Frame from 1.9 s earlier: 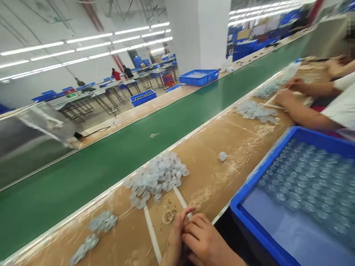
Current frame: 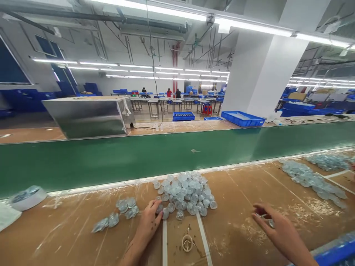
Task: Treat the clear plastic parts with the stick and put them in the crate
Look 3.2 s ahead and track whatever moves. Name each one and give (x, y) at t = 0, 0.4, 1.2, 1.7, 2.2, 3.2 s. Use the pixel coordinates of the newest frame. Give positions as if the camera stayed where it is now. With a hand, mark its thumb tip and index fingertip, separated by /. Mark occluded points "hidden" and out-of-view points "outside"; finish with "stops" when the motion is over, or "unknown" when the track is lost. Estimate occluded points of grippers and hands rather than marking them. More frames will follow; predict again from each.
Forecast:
thin wooden stick: (188, 242) (188, 242) (197, 226) (190, 229) (193, 232) (195, 228)
clear plastic disc: (160, 210) (157, 220) (174, 233) (183, 237) (183, 233) (187, 247)
left hand: (159, 211)/(163, 202) (161, 221)/(161, 211) (175, 240)/(175, 224) (187, 244)/(181, 229) (186, 241)/(178, 228) (188, 255)/(184, 236)
right hand: (255, 214)/(251, 207) (191, 234)/(186, 238) (204, 212)/(205, 231) (194, 211)/(199, 235) (201, 216)/(203, 240) (205, 214)/(207, 237)

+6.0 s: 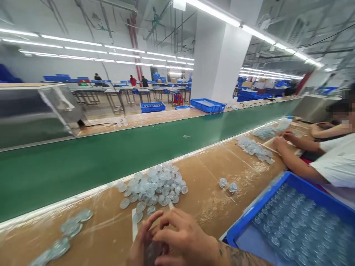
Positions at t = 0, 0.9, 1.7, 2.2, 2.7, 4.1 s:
clear plastic disc: hidden outside (225, 192) stops
clear plastic disc: (138, 216) (138, 216) (142, 216) (134, 227) (136, 235) (149, 236)
right hand: (145, 256)/(159, 241) outside/(152, 260) (222, 196)/(221, 188) (197, 199)/(195, 197) (167, 225)/(169, 227) (162, 217)/(176, 225)

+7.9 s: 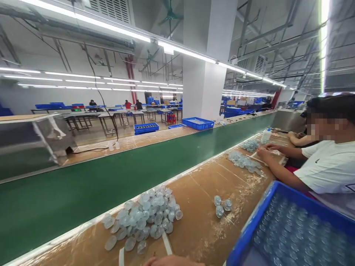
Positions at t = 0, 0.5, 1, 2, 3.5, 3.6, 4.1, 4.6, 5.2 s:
thin wooden stick: hidden hidden hidden hidden outside outside outside outside (143, 262)
clear plastic disc: hidden hidden hidden outside (204, 215) (209, 212) (205, 212) stops
clear plastic disc: (141, 246) (141, 246) (141, 246) (141, 246) (141, 246) (141, 246) (141, 249) outside outside

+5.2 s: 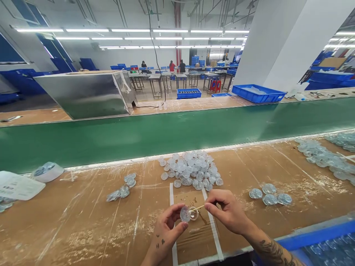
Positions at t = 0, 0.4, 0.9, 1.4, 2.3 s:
thin wooden stick: (198, 208) (193, 213) (197, 215) (196, 210) (195, 215)
clear plastic disc: (185, 214) (188, 215) (185, 215) (187, 222) (180, 220)
left hand: (185, 223)/(183, 206) (188, 224)/(187, 209) (184, 223)/(183, 206) (187, 230)/(187, 213) (180, 226)/(179, 211)
right hand: (205, 195)/(209, 211) (200, 202)/(204, 218) (205, 203)/(209, 221) (203, 197)/(207, 213) (202, 202)/(208, 217)

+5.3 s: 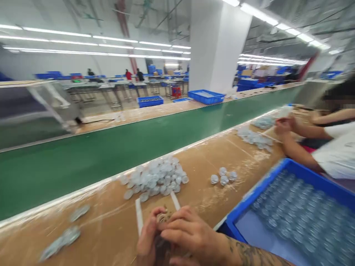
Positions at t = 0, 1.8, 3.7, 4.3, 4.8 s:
thin wooden stick: hidden (163, 222) (171, 212) (166, 220) (168, 223)
clear plastic disc: hidden (224, 187) (209, 187) stops
clear plastic disc: (128, 194) hidden (142, 228) (157, 228) (147, 229)
right hand: (158, 248)/(161, 239) (222, 191)/(223, 185) (164, 204)/(176, 211) (154, 209)/(169, 222) (158, 211)/(172, 224)

